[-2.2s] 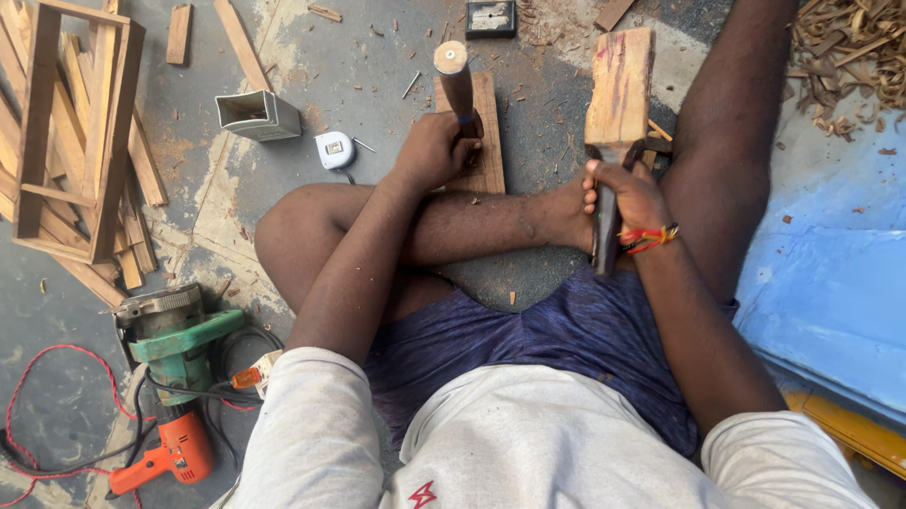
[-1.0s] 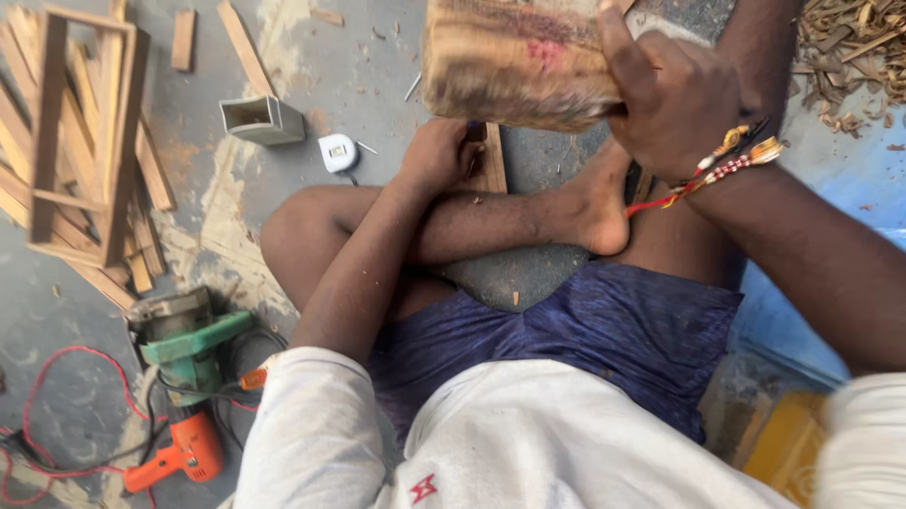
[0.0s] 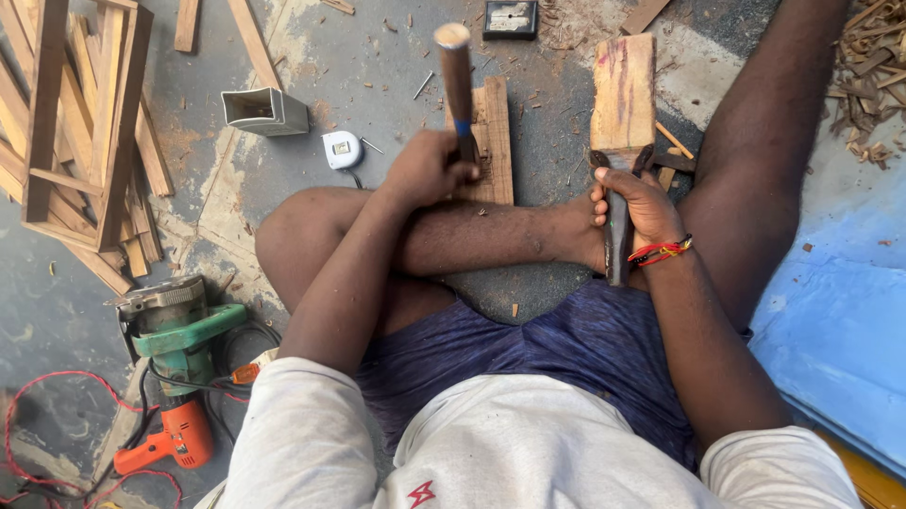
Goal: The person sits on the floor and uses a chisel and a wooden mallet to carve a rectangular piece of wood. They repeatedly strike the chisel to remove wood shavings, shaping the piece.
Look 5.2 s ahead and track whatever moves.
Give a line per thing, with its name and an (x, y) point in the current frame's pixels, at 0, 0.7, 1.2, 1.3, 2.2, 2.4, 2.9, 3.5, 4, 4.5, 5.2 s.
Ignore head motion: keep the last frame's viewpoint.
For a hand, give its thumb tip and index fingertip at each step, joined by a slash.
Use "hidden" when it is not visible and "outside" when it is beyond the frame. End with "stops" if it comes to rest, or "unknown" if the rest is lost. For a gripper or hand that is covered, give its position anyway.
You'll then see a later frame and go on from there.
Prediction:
wooden-handled chisel: (460, 102) (456, 93) (467, 95) (470, 98) (483, 102) (482, 105) (478, 112) (460, 73) (459, 102) (476, 117) (478, 123)
wooden mallet with dark handle: (621, 144) (616, 149) (607, 143) (608, 145) (690, 64) (672, 57) (679, 32) (600, 145) (599, 139) (594, 140) (547, 85)
left hand: (468, 165)/(462, 157) (471, 150)/(457, 138) (481, 151)/(466, 139) (481, 153)/(466, 140) (477, 155)/(469, 141) (476, 156)/(469, 142) (474, 158)/(468, 147) (469, 138)/(459, 128) (470, 152)/(464, 141) (476, 157)/(470, 147) (472, 158)/(474, 148)
right hand: (602, 172)/(602, 177) (600, 169)/(597, 172) (595, 166)/(591, 168) (594, 166)/(588, 168) (690, 24)/(679, 63) (633, 28)/(635, 52) (599, 55)/(623, 24) (574, 198)/(578, 195) (582, 182)/(583, 185) (570, 192)/(581, 180) (569, 98)/(580, 48)

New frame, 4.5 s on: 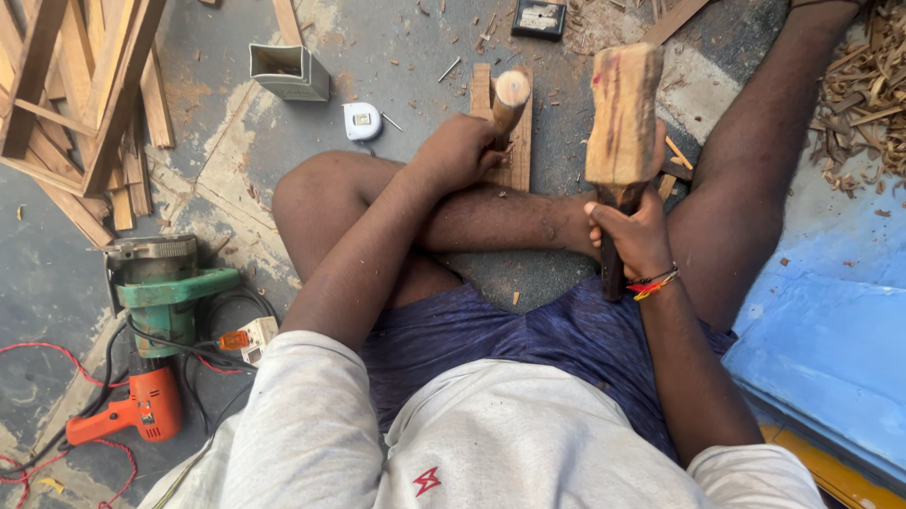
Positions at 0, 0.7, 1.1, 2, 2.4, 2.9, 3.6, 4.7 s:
wooden-handled chisel: (505, 116) (505, 123) (510, 124) (509, 126) (484, 140) (473, 58) (503, 95) (476, 96)
wooden mallet with dark handle: (620, 156) (606, 90) (603, 123) (601, 139) (582, 144) (594, 139) (596, 140) (602, 138)
left hand: (499, 155)/(493, 145) (494, 156)/(497, 147) (505, 156)/(509, 127) (502, 162)/(495, 137) (514, 163)/(508, 150) (507, 70)/(507, 83) (532, 116)/(513, 121) (502, 106)/(488, 92)
right hand: (590, 202)/(600, 192) (626, 105)/(647, 58) (576, 175)/(617, 131) (599, 153)/(588, 161) (580, 159)/(576, 168) (591, 153)/(585, 160) (591, 150)/(583, 158) (600, 153)/(589, 161)

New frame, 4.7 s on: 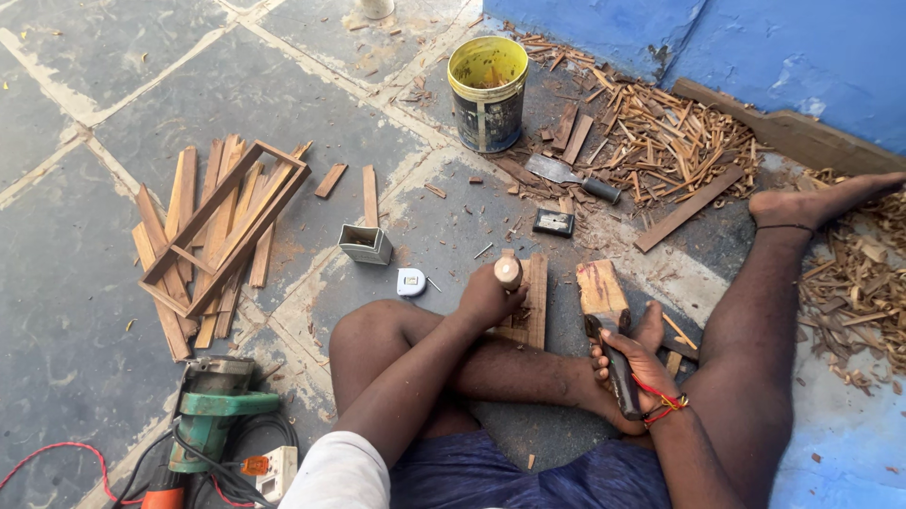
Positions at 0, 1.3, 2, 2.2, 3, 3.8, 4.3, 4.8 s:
wooden-handled chisel: (508, 280) (509, 261) (505, 273) (504, 272) (525, 315) (536, 305) (522, 272) (532, 283)
wooden mallet with dark handle: (609, 322) (611, 310) (605, 316) (603, 320) (714, 256) (741, 266) (621, 326) (724, 316)
left hand: (527, 289)/(517, 278) (516, 294)/(518, 284) (522, 304)/(518, 291) (524, 306)/(521, 293) (525, 321)/(524, 315) (526, 324)/(528, 313) (529, 307)/(522, 296) (528, 320)/(521, 312)
right hand: (608, 334)/(600, 341) (608, 322)/(598, 329) (604, 325)/(592, 333) (602, 329)/(591, 337) (644, 333)/(673, 302) (634, 298)/(639, 258) (595, 357)/(600, 358) (678, 337)/(726, 316)

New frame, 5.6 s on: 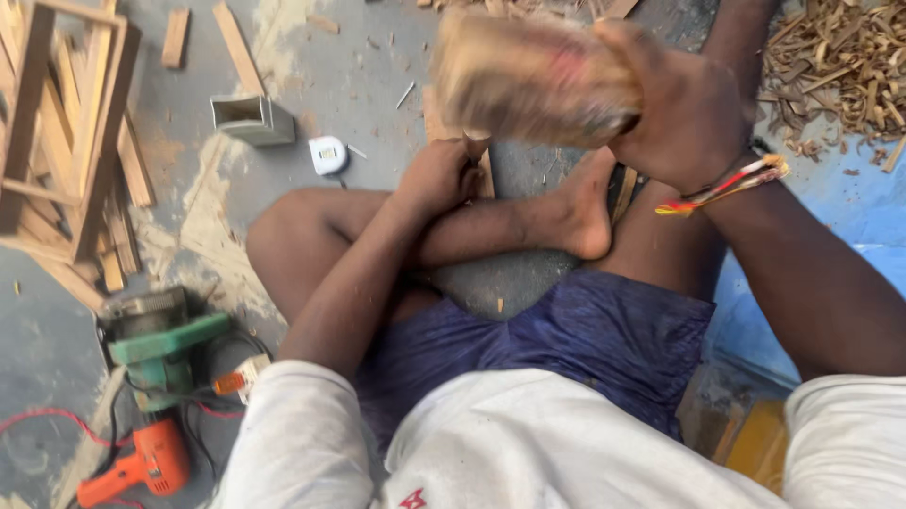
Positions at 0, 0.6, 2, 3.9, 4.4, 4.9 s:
wooden-handled chisel: (474, 148) (475, 145) (444, 85) (451, 85) (446, 78) (449, 78)
wooden mallet with dark handle: (566, 88) (574, 130) (534, 171) outside (553, 34) hidden
left hand: (476, 165)/(477, 150) (474, 163)/(473, 150) (451, 132)/(448, 122) (463, 137)/(454, 114) (460, 138)/(452, 113) (462, 145)/(455, 122)
right hand: (594, 108)/(635, 18) (552, 164)/(552, 152) (514, 209)/(494, 179) (547, 6)/outside outside outside

